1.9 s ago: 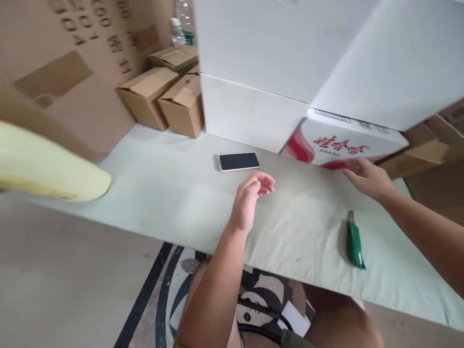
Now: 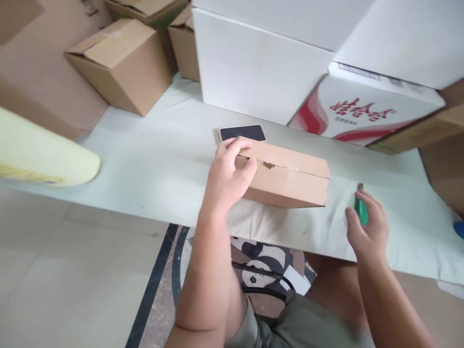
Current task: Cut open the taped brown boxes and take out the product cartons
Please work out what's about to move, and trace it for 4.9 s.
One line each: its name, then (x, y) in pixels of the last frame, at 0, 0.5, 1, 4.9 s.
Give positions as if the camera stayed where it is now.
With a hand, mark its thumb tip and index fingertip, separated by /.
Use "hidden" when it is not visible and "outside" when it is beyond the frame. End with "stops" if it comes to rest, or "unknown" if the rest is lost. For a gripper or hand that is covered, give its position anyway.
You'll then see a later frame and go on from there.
taped brown cardboard box: (283, 176) (345, 219) (361, 231) (359, 220)
green utility knife: (361, 208) (374, 206) (431, 223) (420, 204)
left hand: (254, 159)/(255, 150) (325, 188)/(320, 183) (359, 216)/(345, 197) unknown
right hand: (347, 206)/(349, 190) (375, 213)/(384, 202) (424, 226)/(422, 215) (451, 266)/(384, 240)

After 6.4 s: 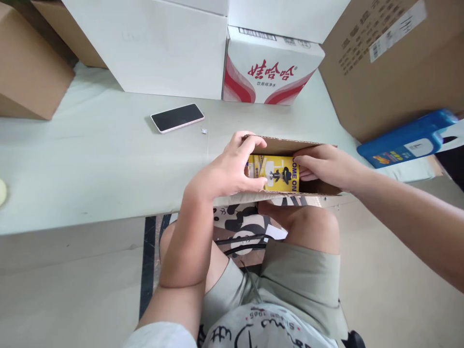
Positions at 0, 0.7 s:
taped brown cardboard box: (290, 169) (281, 166)
left hand: (261, 183)/(265, 151) (276, 179)/(268, 149)
right hand: (294, 159)/(288, 166) (282, 181)/(260, 170)

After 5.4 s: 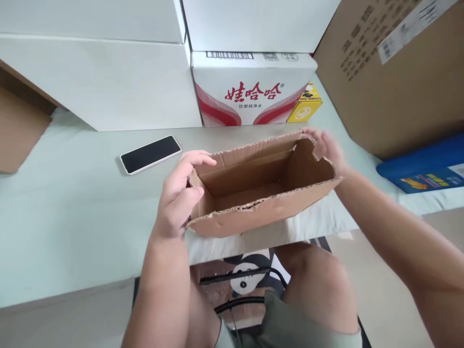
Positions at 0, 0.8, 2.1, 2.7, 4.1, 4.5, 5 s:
taped brown cardboard box: (261, 186) (375, 120) (322, 85) stops
taped brown cardboard box: (20, 126) (20, 126) (20, 126) (20, 126) (242, 209) (231, 204) (244, 201)
green utility knife: hidden (297, 188) (297, 188) (297, 188) (296, 184) (304, 181) (351, 188)
left hand: (201, 192)/(212, 169) (139, 171)/(159, 173) (176, 184)/(183, 196) outside (169, 198)/(176, 192) (220, 179)/(216, 177) (225, 184)/(223, 181)
right hand: (318, 124)/(301, 130) (350, 151)/(433, 138) unknown

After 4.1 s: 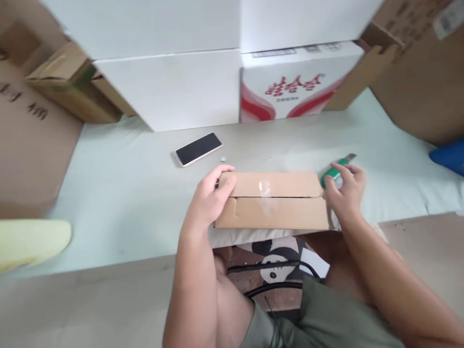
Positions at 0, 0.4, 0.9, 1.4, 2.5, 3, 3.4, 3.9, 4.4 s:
taped brown cardboard box: (271, 200) (265, 195) (278, 192) (295, 199) (291, 194) (294, 192) (287, 192) (300, 192) (292, 187)
green utility knife: (336, 171) (340, 169) (398, 170) (451, 175) (436, 216) (395, 196) (377, 187) (363, 180) (363, 180)
left hand: (234, 177)/(234, 173) (277, 160)/(267, 161) (281, 164)/(273, 164) (286, 165)/(278, 168) (285, 166)/(280, 167) (278, 160)/(273, 164) (266, 163)/(275, 179) (294, 184)/(290, 200) (264, 176)/(252, 194)
right hand: (324, 177)/(325, 165) (328, 175)/(335, 165) (412, 171)/(403, 153) outside/(462, 165) (398, 206)/(406, 207) unknown

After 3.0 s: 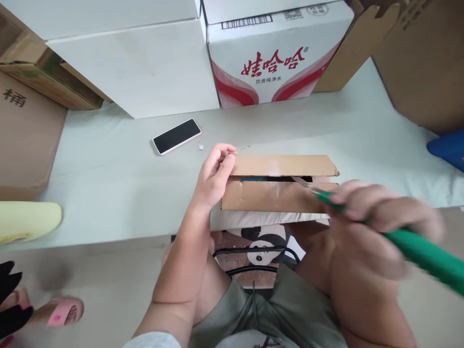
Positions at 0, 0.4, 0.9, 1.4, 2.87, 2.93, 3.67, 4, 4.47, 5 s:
taped brown cardboard box: (278, 184) (278, 182) (282, 185) (271, 182) (276, 191) (277, 188) (367, 233) (288, 178) (266, 149) (265, 146)
green utility knife: (353, 192) (344, 181) (337, 173) stops
teal and white product carton: hidden (274, 178) (274, 178) (274, 178) (256, 194) (258, 191) (267, 185) (274, 179) hidden hidden
left hand: (233, 153)/(234, 157) (212, 157)/(234, 172) (230, 181)/(248, 194) (193, 173)/(207, 187) (225, 213)/(223, 203) (225, 207)/(225, 199) (166, 289)/(231, 228) (225, 170)/(229, 145) (219, 157)/(219, 138) unknown

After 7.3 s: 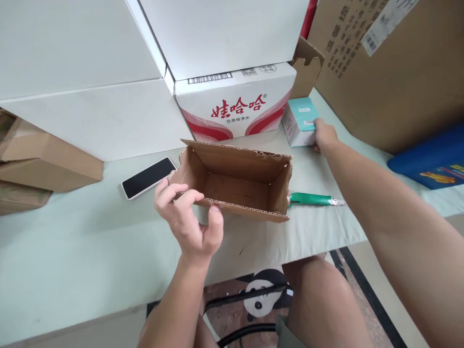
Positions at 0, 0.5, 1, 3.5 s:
left hand: (212, 206)/(205, 199) (212, 201)/(204, 194) (214, 204)/(208, 195) (180, 216)/(179, 206)

